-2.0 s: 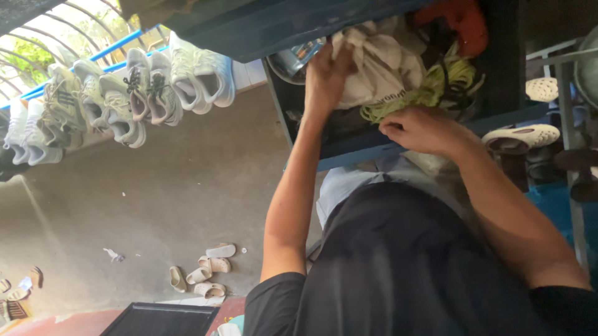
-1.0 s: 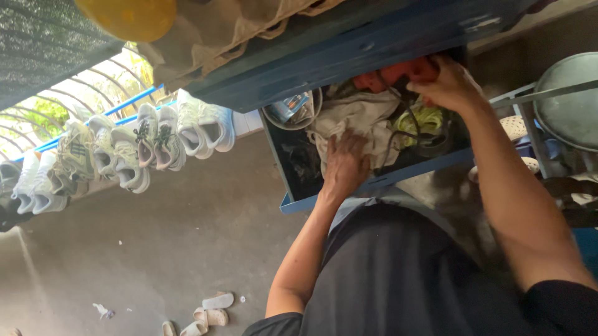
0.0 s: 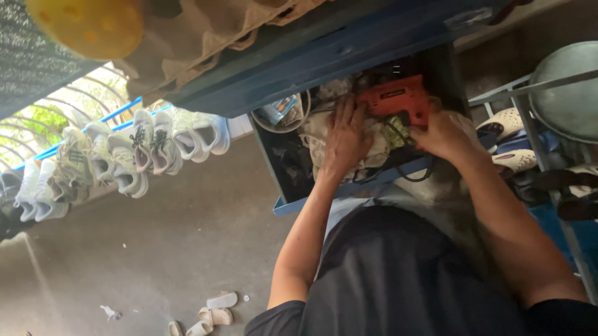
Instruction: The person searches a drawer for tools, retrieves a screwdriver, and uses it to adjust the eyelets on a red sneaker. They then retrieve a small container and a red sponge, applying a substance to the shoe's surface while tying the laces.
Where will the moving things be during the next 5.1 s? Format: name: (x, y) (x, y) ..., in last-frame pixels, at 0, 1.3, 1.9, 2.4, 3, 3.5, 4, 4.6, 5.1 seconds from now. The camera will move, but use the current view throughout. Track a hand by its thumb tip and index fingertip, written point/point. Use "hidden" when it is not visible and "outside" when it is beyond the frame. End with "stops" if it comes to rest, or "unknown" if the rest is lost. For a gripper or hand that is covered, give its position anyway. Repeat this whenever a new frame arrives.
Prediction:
red power drill: (400, 99) (348, 90) hidden hidden hidden hidden hidden hidden hidden
white cloth bag: (348, 142) (280, 138) hidden hidden hidden hidden hidden hidden hidden
blue drawer with drill and cloth: (360, 140) (315, 132) (304, 114) (300, 97) hidden hidden hidden hidden hidden
blue drawer with small tools: hidden hidden hidden (297, 115) (317, 138) (322, 139) (316, 145) (310, 144) (310, 144)
left hand: (370, 135)/(362, 99) (260, 196)/(263, 195) (251, 151)/(250, 145) (268, 276)/(262, 274) (273, 199)/(266, 195) stops
right hand: (409, 129)/(428, 102) (353, 158)/(358, 152) (309, 133)/(310, 129) (297, 121)/(295, 117) (334, 160)/(330, 158) (329, 196)/(327, 198) (370, 133)/(372, 130) (364, 136)/(370, 129) (369, 138)/(370, 135)

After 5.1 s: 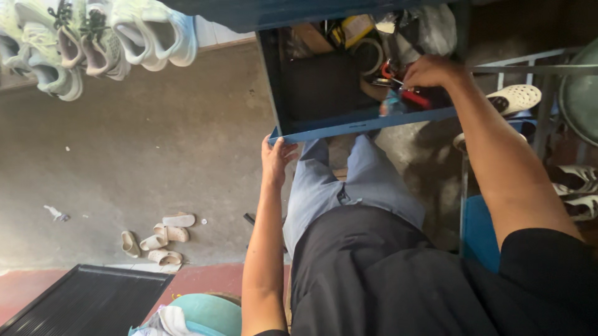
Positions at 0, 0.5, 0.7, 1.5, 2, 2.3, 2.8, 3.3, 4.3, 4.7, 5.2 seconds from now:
blue drawer with small tools: (363, 79) (361, 74) (358, 73) (345, 66) stops
orange and black T-handle screwdriver: (389, 75) (386, 62) (387, 56) (343, 133) (298, 156) (292, 160) (290, 162) (316, 144) (368, 120) (236, 196) (300, 143)
orange and black T-handle screwdriver: hidden hidden hidden hidden hidden hidden (413, 89) (397, 124) (324, 105) hidden hidden
small red tool: (416, 98) (416, 98) (416, 98) (416, 98) (416, 98) (420, 98) (353, 69) stops
left hand: (282, 139)/(277, 133) (280, 138)/(276, 132) (281, 138)/(273, 133) (339, 139)/(342, 139) (294, 162)/(300, 160) (290, 167)/(296, 165) (289, 168)/(294, 164) (313, 154)/(319, 148) (358, 125)/(361, 112) (225, 196)/(229, 185) (198, 231)/(200, 228)
right hand: (407, 88)/(407, 85) (405, 81)/(400, 81) (409, 69)/(403, 70) (377, 120)/(369, 123) (437, 75)/(427, 69) (410, 77)/(408, 74) (409, 73)/(402, 77) (393, 110)/(385, 108) (391, 132)/(382, 118) (246, 206)/(234, 196) (299, 146)/(301, 143)

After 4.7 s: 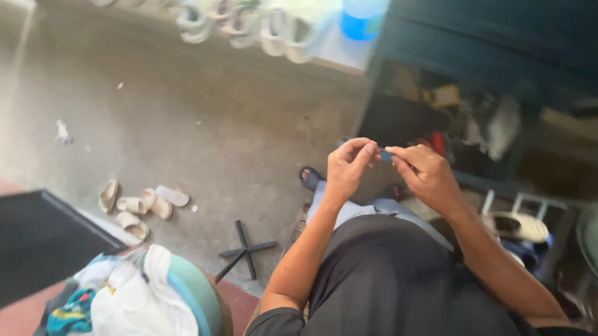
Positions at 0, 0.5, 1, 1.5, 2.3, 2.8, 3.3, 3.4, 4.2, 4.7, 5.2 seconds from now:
blue drawer with small tools: (439, 126) (439, 126) (397, 103) (331, 92) hidden hidden hidden hidden hidden hidden hidden
orange and black T-handle screwdriver: (383, 151) (380, 171) hidden hidden (63, 103) (43, 87) (23, 79) (24, 79) (6, 26) outside outside
red sneaker with lace: hidden hidden hidden hidden hidden hidden hidden hidden (21, 16) (21, 16) (35, 18)
left hand: (370, 148)/(373, 143) (246, 186)/(246, 185) (266, 202)/(269, 205) (214, 195)/(216, 196) (62, 119)/(66, 118) (35, 93)/(41, 94) (22, 86)/(29, 86) (22, 86)/(28, 86) (2, 40)/(5, 40) (20, 19)/(27, 21) (34, 18)/(44, 20)
right hand: (395, 160)/(390, 148) (380, 173)/(379, 172) (359, 124)/(364, 127) (272, 98)/(274, 100) (47, 99)/(55, 108) (39, 83)/(48, 92) (17, 70)/(23, 77) (19, 70)/(25, 76) outside/(0, 38) (12, 0)/(17, 4) (25, 2)/(30, 5)

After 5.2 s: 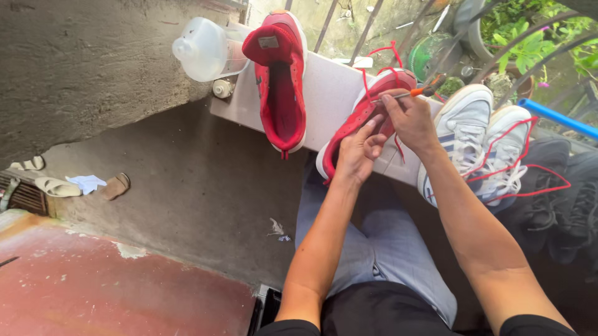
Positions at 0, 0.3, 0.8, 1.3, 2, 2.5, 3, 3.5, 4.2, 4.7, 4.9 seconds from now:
orange and black T-handle screwdriver: (414, 92) (403, 95) (418, 85) (411, 92) (395, 84) (408, 85) (403, 90) (404, 82) (412, 89) (414, 89) (409, 90)
left hand: (368, 126)/(374, 118) (362, 119)/(373, 112) (369, 120)/(372, 109) (366, 114)/(377, 107) stops

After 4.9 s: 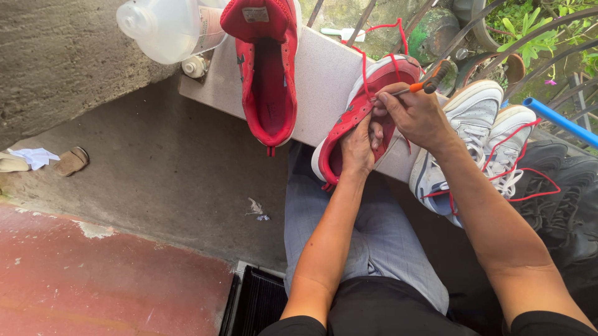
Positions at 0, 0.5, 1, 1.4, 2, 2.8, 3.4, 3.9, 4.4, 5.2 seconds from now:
orange and black T-handle screwdriver: (415, 88) (413, 84) (428, 74) (425, 83) (423, 85) (415, 130) (440, 153) (398, 135) stops
red sneaker with lace: (363, 119) (361, 119) (363, 117) (365, 118) (370, 122) (392, 123) (392, 123) (392, 123) (392, 123) (371, 122)
red shoelace: (371, 54) (371, 54) (371, 54) (371, 64) (363, 130) (410, 114) (431, 111) (423, 122) (445, 118) (410, 100)
left hand: (368, 110)/(374, 108) (366, 109)/(373, 108) (369, 108)/(378, 114) (373, 107)/(382, 117) (317, 238)/(321, 237) (350, 183)/(349, 163) (403, 156)/(405, 152) (390, 153)/(389, 146) (411, 153)/(410, 146) (384, 122)/(378, 119)
right hand: (385, 97)/(382, 96) (383, 94)/(380, 95) (396, 83)/(391, 88) (392, 87)/(388, 89) (393, 83)/(387, 84) (407, 140)/(409, 141) (436, 169)/(429, 158) (404, 167)/(418, 153) (398, 158)/(402, 151) (401, 112)/(404, 109)

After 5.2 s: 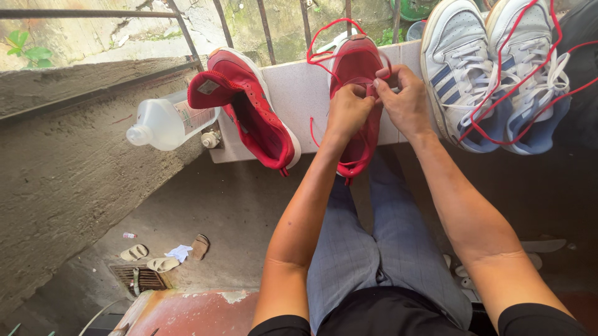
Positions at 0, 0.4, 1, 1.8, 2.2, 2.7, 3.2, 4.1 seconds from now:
red shoelace: (360, 70) (363, 68) (367, 71) (364, 81) (353, 134) (346, 134) (352, 181) (367, 199)
left hand: (371, 97)/(368, 96) (364, 97)/(368, 91) (366, 88)/(367, 88) (369, 103)/(357, 107) (319, 222)/(315, 225) (333, 175)/(324, 176) (352, 245)/(347, 244) (353, 229)/(361, 228)
right hand: (377, 80)/(380, 75) (376, 80)/(381, 77) (376, 79)/(375, 80) (368, 94)/(376, 85) (373, 88)/(381, 81) (361, 177)/(357, 183) (352, 211)/(337, 220) (368, 231)/(344, 231)

